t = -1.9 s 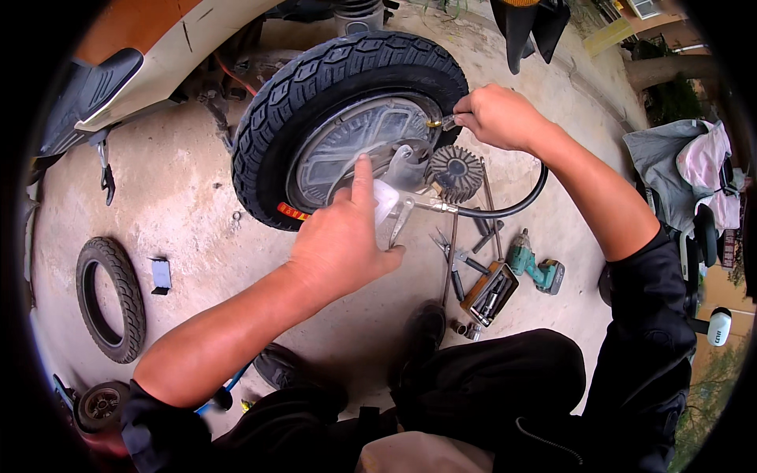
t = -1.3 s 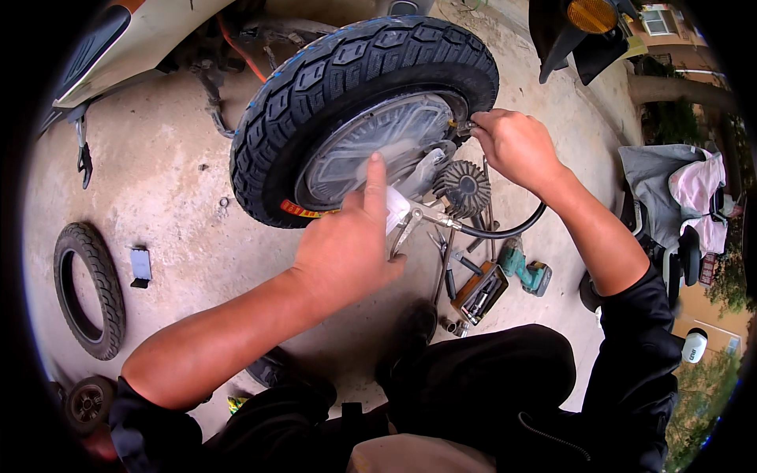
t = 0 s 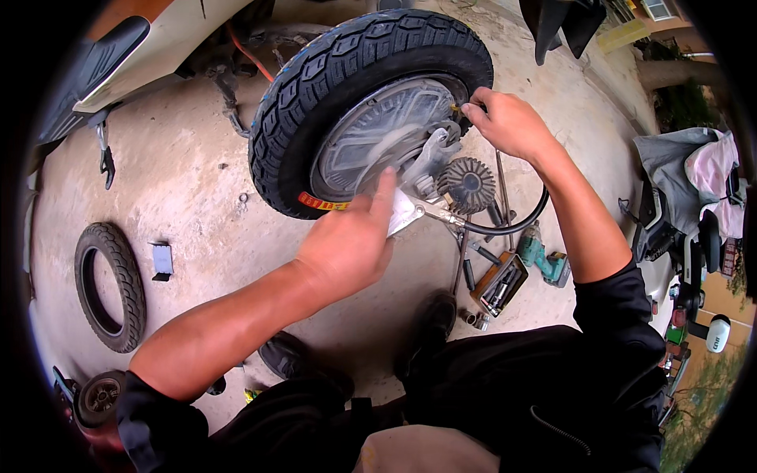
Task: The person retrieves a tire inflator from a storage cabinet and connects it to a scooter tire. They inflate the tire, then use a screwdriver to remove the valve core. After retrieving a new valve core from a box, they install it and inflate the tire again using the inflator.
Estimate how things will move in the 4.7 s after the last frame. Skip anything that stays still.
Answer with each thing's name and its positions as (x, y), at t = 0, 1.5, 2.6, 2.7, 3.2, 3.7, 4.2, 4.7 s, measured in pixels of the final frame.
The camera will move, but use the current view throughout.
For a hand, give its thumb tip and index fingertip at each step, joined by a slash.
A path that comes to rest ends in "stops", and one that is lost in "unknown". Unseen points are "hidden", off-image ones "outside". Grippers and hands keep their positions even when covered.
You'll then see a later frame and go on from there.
tire inflator with gauge and hose: (438, 213) (439, 219) (438, 219) (438, 218) (436, 216) (359, 295) (317, 289) (312, 292)
left hand: (380, 244)/(381, 169) (382, 250)/(381, 177) (382, 251)/(380, 178) (381, 250)/(380, 178) (394, 267)/(377, 177) (319, 314)/(324, 256) (259, 312)/(257, 277) (228, 357)/(216, 333)
right hand: (468, 108)/(480, 110) (469, 107)/(480, 109) (469, 107)/(480, 109) (469, 106)/(480, 108) (470, 104)/(476, 103) (455, 235)/(451, 240) (467, 141)/(467, 140) (425, 80)/(421, 79)

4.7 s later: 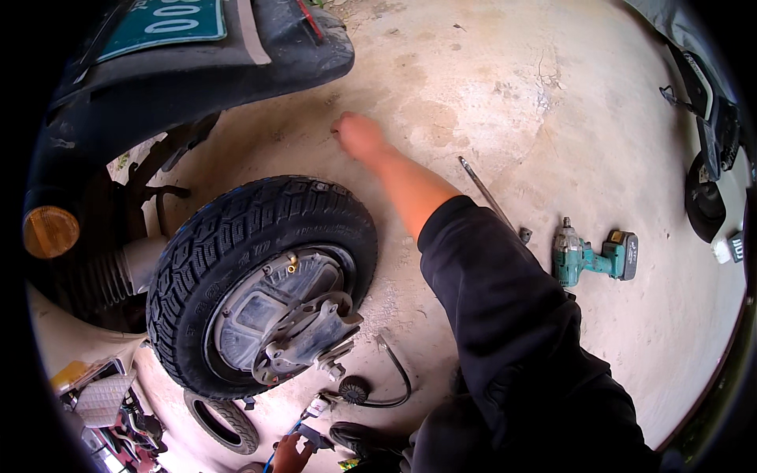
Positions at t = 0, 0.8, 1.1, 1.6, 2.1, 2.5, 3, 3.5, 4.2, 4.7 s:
small valve core: (335, 131) (405, 336) (437, 346) (412, 364) (297, 259) (296, 258) (319, 210) hidden hidden hidden
left hand: (311, 447)/(299, 433) (392, 361)/(383, 338) (435, 358)/(435, 358) (403, 361)/(407, 379) (389, 372)/(383, 353) (384, 378)/(382, 365) (327, 409)/(314, 391) (325, 399)/(322, 388) outside outside
right hand: (339, 135)/(337, 135) (408, 332)/(413, 339) (439, 347)/(441, 358) (416, 375)/(414, 370) (308, 256)/(305, 248) (305, 250)/(301, 244) (326, 220)/(319, 196) (346, 245)/(340, 210) (327, 439)/(314, 435) outside

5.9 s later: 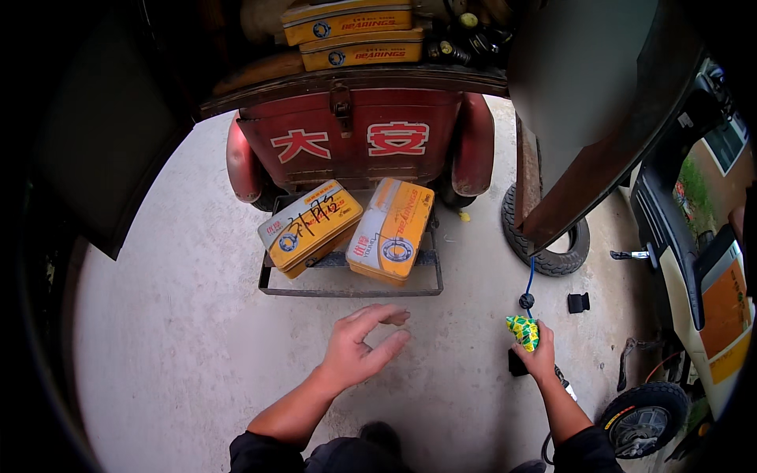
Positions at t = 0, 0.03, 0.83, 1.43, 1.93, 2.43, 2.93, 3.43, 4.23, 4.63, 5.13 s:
red-tipped valve core tool: hidden hidden hidden hidden hidden hidden hidden hidden hidden (494, 389) (623, 429)
yellow rectangular parts tin: (348, 20) (348, 20) (348, 20) (365, 13) (361, 27) outside (461, 371) (457, 393) (452, 392) stops
rectangular tin lid: (345, 7) (345, 7) (345, 7) (365, 1) (365, 17) outside (466, 371) (463, 392) (472, 354) stops
round silver tin: outside outside outside (308, 201) (308, 201) (308, 201) (308, 201) (308, 201) (308, 201) hidden hidden
gray cabinet door with rusty frame: (591, 112) (591, 112) (591, 112) (668, 70) (646, 85) (625, 82) (595, 114) hidden hidden hidden hidden
left hand: (404, 338)/(401, 309) (396, 323)/(391, 293) outside (336, 61)/(291, 11) (335, 39)/(329, 1) outside (437, 394)/(462, 345) (437, 407)/(465, 372) (436, 396)/(436, 389) (443, 401)/(440, 399) (633, 422)/(645, 408)
right hand: (516, 348)/(541, 322) (521, 342)/(546, 318) (503, 175)/(531, 115) (583, 159)/(585, 134) (639, 196)/(637, 177) (633, 195)/(628, 179) (471, 399)/(475, 354) (465, 416)/(472, 381) (461, 412)/(460, 411) (481, 406)/(480, 404) (626, 437)/(627, 435)

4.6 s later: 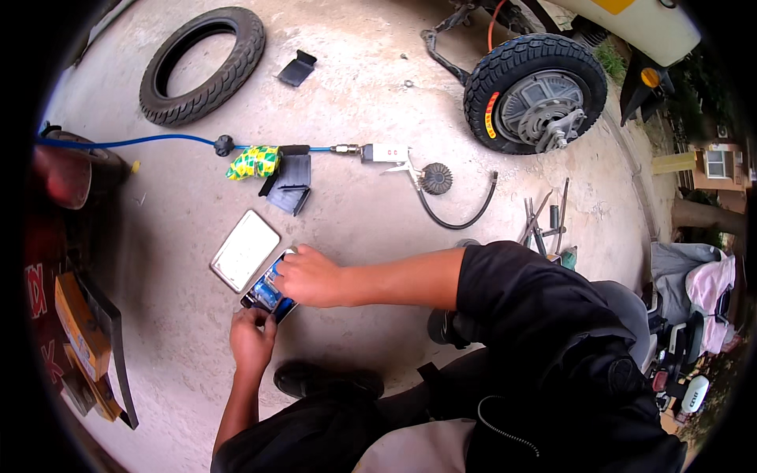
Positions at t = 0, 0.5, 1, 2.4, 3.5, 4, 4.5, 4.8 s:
red-tipped valve core tool: (287, 258) (504, 145) (605, 121) stops
left hand: (269, 319)/(265, 321) (497, 139)/(497, 103) (296, 301)/(282, 286) (329, 313)/(317, 321) (334, 306)/(322, 315) stops
right hand: (293, 288)/(294, 286) (524, 150)/(523, 145) (599, 119)/(596, 115) (594, 116)/(591, 115) (591, 115)/(589, 115) stops

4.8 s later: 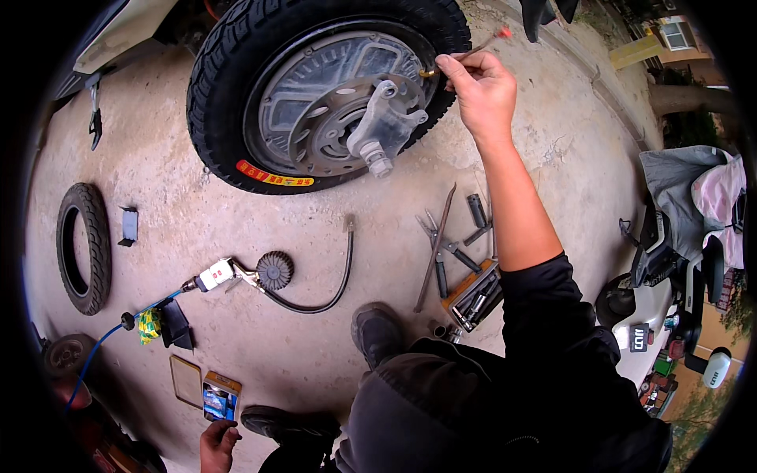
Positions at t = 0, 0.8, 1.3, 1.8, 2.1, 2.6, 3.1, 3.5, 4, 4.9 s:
red-tipped valve core tool: (472, 51) (468, 57) (471, 62) (467, 51) (477, 54) (474, 51) (472, 53) (480, 58) (505, 71) (483, 109)
left hand: (234, 429)/(236, 426) (233, 428)/(237, 427) (234, 427)/(237, 425) (233, 427)/(236, 424) (232, 426)/(235, 423) (232, 426)/(235, 424) (230, 421)/(230, 416) (273, 331)/(265, 303) (423, 135)/(427, 99) (414, 132)/(422, 101)
right hand: (444, 57)/(451, 64) (445, 55)/(446, 58) (447, 59)/(448, 59) (447, 56)/(449, 58) (447, 53)/(453, 64) (443, 55)/(451, 62) (441, 55)/(454, 66) (445, 62)/(443, 65) (480, 66)/(466, 66) (489, 119)/(480, 108)

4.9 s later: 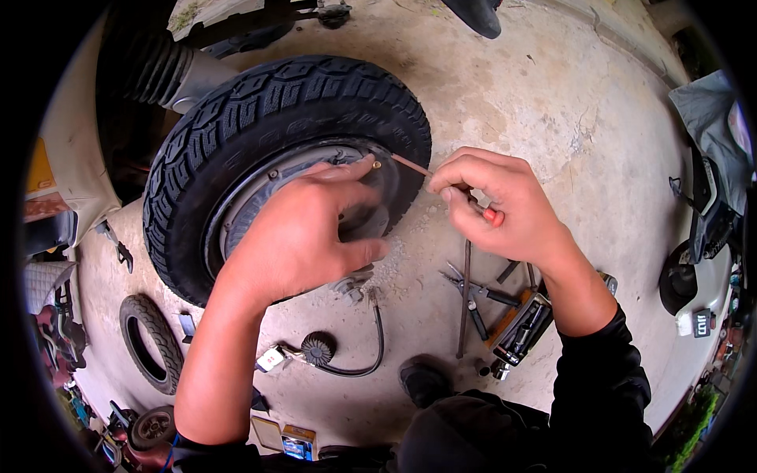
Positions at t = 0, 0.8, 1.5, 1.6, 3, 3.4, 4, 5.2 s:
red-tipped valve core tool: (447, 183) (432, 168) (429, 164) (430, 163) (401, 158) (401, 155) (398, 154) (406, 155)
left hand: (370, 252)/(371, 204) (369, 251)/(365, 207) (371, 248)/(365, 206) (371, 249)/(367, 206) (375, 242)/(370, 204) (374, 241)/(369, 203) (379, 233)/(372, 200) (379, 230)/(370, 203)
right hand: (458, 193)/(442, 186) (439, 177)/(425, 167) (436, 173)/(426, 165) (436, 172)/(425, 164) (443, 167)/(439, 159) (447, 163)/(444, 157) (425, 160)/(427, 154) (431, 163)/(431, 159)

